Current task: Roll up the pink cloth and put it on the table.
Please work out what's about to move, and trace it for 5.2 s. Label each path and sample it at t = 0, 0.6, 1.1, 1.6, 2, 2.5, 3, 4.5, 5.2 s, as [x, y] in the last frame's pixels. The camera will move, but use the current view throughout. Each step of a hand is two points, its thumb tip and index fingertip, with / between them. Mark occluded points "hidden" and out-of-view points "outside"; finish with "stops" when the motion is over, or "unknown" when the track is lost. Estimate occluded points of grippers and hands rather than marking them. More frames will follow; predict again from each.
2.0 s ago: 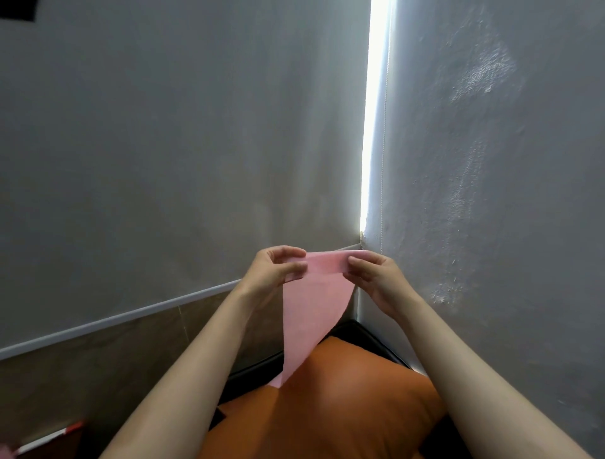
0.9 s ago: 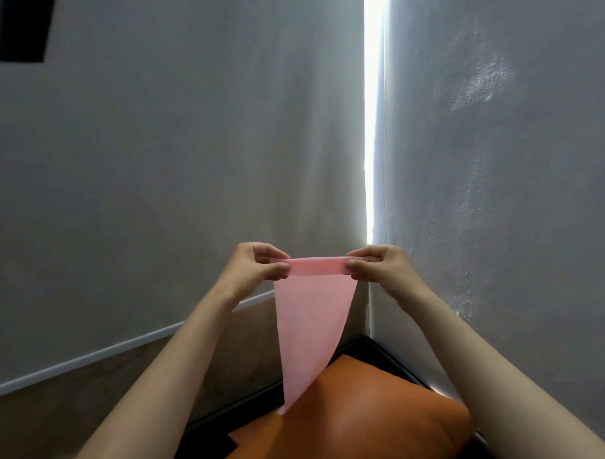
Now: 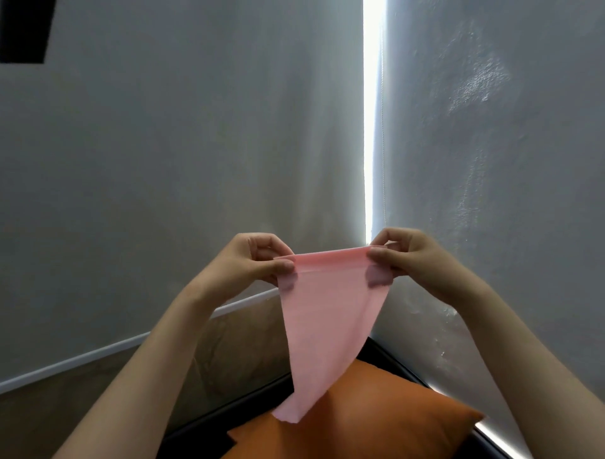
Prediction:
pink cloth: [327, 309] [333, 371] [334, 385] [331, 399] [330, 409] [329, 412] [326, 396] [312, 390] [315, 381]
left hand: [294, 267]/[293, 262] [297, 341]/[294, 328] [300, 350]/[302, 350] [288, 382]/[292, 375] [294, 379]/[297, 368] [290, 373]/[294, 374] [286, 393]/[285, 380] [283, 368]/[278, 367] [276, 360]/[278, 361]
right hand: [368, 251]/[370, 256] [380, 318]/[376, 326] [398, 350]/[385, 345] [392, 385]/[402, 376] [384, 375]/[389, 365] [385, 377]/[380, 370] [388, 371]/[392, 375] [383, 374]/[371, 352] [371, 357]/[369, 353]

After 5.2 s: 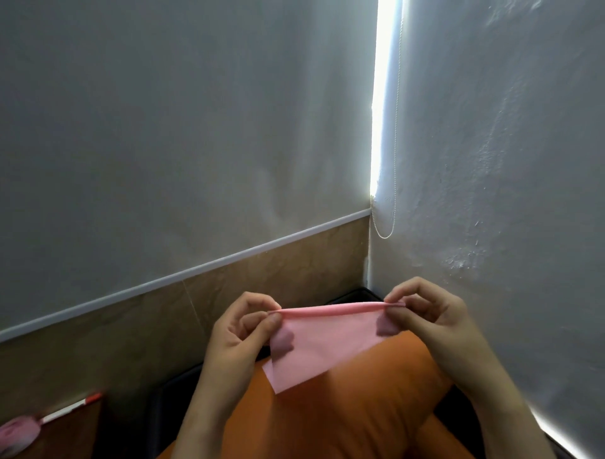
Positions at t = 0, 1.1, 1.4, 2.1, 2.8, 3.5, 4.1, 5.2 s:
pink cloth: [323, 334] [330, 343] [335, 341] [332, 346] [338, 340] [321, 349] [293, 367] [257, 440]
left hand: [280, 313]/[282, 314] [290, 316]/[296, 313] [285, 313]/[291, 309] [292, 313]/[294, 311] [294, 320]/[295, 316] [284, 320]/[292, 316] [264, 349]/[257, 345] [219, 404]/[215, 402]
right hand: [385, 310]/[385, 305] [394, 316]/[394, 310] [404, 308]/[402, 308] [399, 314]/[399, 306] [404, 307]/[402, 307] [386, 321]/[378, 305] [363, 349]/[354, 337] [336, 425]/[313, 420]

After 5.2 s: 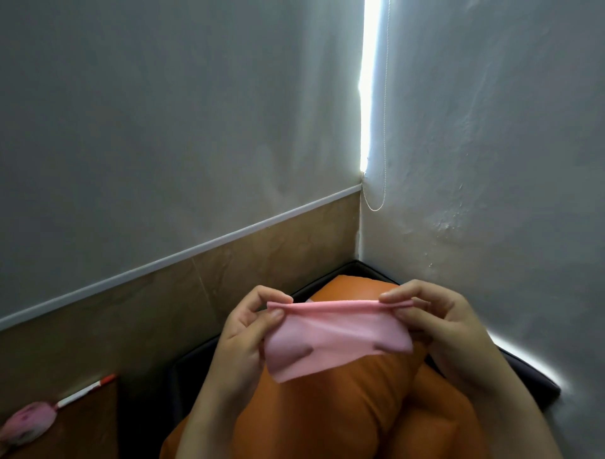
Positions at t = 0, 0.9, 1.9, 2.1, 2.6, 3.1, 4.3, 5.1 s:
pink cloth: [335, 331] [310, 326] [303, 310] [306, 305] [306, 304] [298, 304] [301, 315] [304, 316]
left hand: [293, 315]/[293, 310] [281, 320]/[278, 305] [252, 302]/[269, 296] [258, 299]/[273, 293] [274, 289]/[276, 281] [260, 285]/[268, 283] [265, 311]/[265, 304] [258, 310]/[265, 306]
right hand: [396, 312]/[382, 306] [360, 304]/[350, 287] [352, 281]/[342, 269] [355, 273]/[354, 262] [349, 271]/[346, 266] [346, 268]/[340, 253] [358, 285]/[345, 289] [350, 289]/[341, 287]

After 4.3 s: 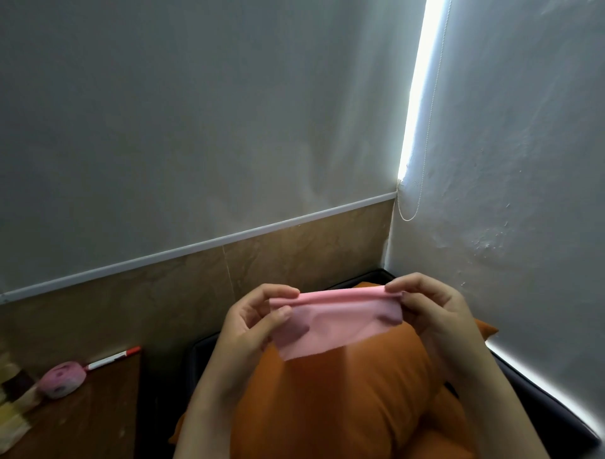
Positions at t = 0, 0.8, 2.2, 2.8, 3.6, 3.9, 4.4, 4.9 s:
right hand: [395, 294]/[383, 296] [387, 297]/[379, 294] [389, 299]/[377, 296] [388, 321]/[380, 311] [381, 304]/[376, 301] [381, 303]/[374, 301] [381, 309]/[374, 292] [386, 299]/[375, 288]

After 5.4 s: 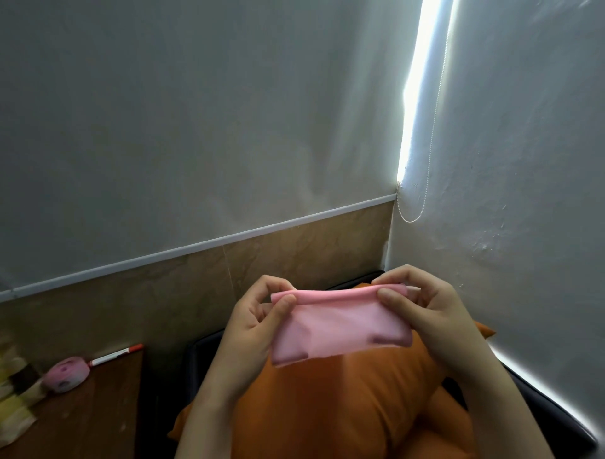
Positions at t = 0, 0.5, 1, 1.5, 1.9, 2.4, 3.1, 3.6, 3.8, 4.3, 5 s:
pink cloth: [338, 322] [343, 318] [331, 315] [333, 310] [331, 311] [332, 302] [326, 310] [337, 305] [335, 310] [331, 318] [331, 312]
left hand: [294, 296]/[299, 296] [313, 299]/[306, 296] [295, 298]/[303, 292] [295, 296]/[303, 289] [301, 297]/[298, 277] [294, 291]/[302, 283] [297, 293]/[295, 282] [296, 292]/[309, 286] [294, 290]/[309, 285] [303, 297]/[304, 293] [296, 293]/[302, 287]
right hand: [381, 294]/[372, 290] [393, 297]/[382, 290] [385, 298]/[378, 290] [385, 301]/[372, 286] [380, 299]/[373, 274] [382, 286]/[370, 275] [370, 289]/[363, 282] [383, 292]/[374, 281] [386, 289]/[374, 280] [379, 296]/[374, 287] [378, 293]/[365, 282]

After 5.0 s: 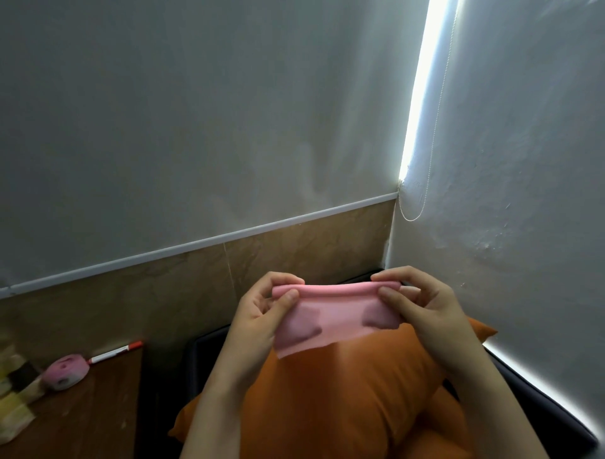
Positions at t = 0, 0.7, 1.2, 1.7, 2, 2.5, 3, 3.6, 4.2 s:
pink cloth: [336, 311] [330, 315] [336, 318] [332, 320] [331, 316] [339, 322] [341, 319] [346, 314] [347, 317]
left hand: [300, 293]/[306, 287] [301, 304]/[301, 286] [300, 295]/[301, 294] [299, 296]/[299, 289] [300, 300]/[305, 292] [302, 297]/[310, 293] [304, 295]/[309, 292] [307, 300]/[317, 293] [316, 302]/[316, 284]
right hand: [384, 293]/[371, 282] [372, 304]/[366, 285] [379, 293]/[367, 288] [376, 299]/[369, 291] [377, 306]/[370, 285] [378, 292]/[374, 292] [382, 301]/[381, 294] [387, 302]/[379, 294] [385, 312]/[381, 293]

